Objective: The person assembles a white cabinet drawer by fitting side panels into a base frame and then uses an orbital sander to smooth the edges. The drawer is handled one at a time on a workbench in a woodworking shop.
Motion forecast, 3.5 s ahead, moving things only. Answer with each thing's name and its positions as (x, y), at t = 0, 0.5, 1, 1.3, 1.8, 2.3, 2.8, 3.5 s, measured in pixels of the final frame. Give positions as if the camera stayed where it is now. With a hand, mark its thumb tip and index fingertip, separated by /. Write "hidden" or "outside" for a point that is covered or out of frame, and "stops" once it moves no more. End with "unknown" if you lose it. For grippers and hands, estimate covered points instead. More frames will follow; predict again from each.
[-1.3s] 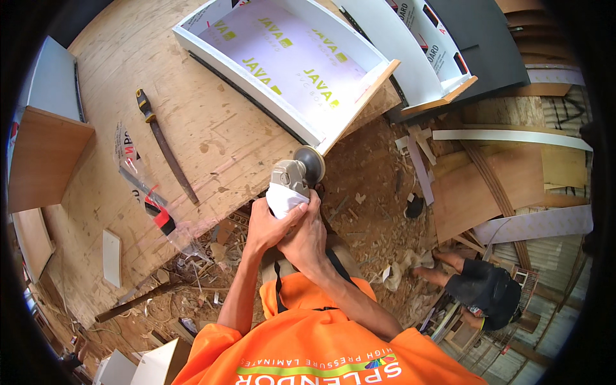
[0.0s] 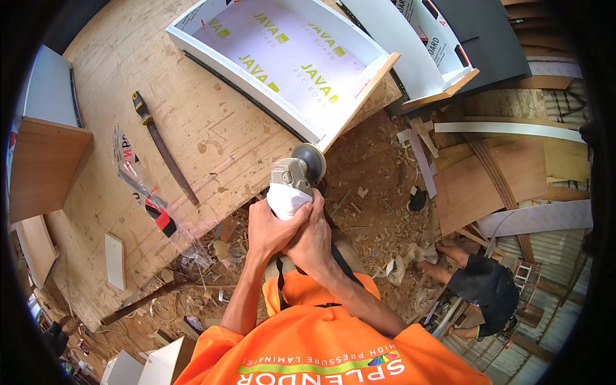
cloth-wrapped handheld disc sander: (291, 181) (289, 187) (293, 189) (300, 198) (309, 196) (313, 205) (312, 201) (242, 207)
left hand: (306, 207)/(293, 201) (307, 211)/(294, 205) (312, 214)/(296, 205) (320, 225)/(303, 212) (327, 220)/(304, 206) (331, 227)/(305, 211) (331, 224)/(304, 211) (281, 271)/(278, 258)
right hand: (275, 232)/(312, 188) (276, 235)/(311, 191) (282, 234)/(315, 192) (288, 243)/(321, 202) (292, 231)/(317, 197) (294, 240)/(319, 203) (293, 237)/(321, 200) (270, 246)/(225, 228)

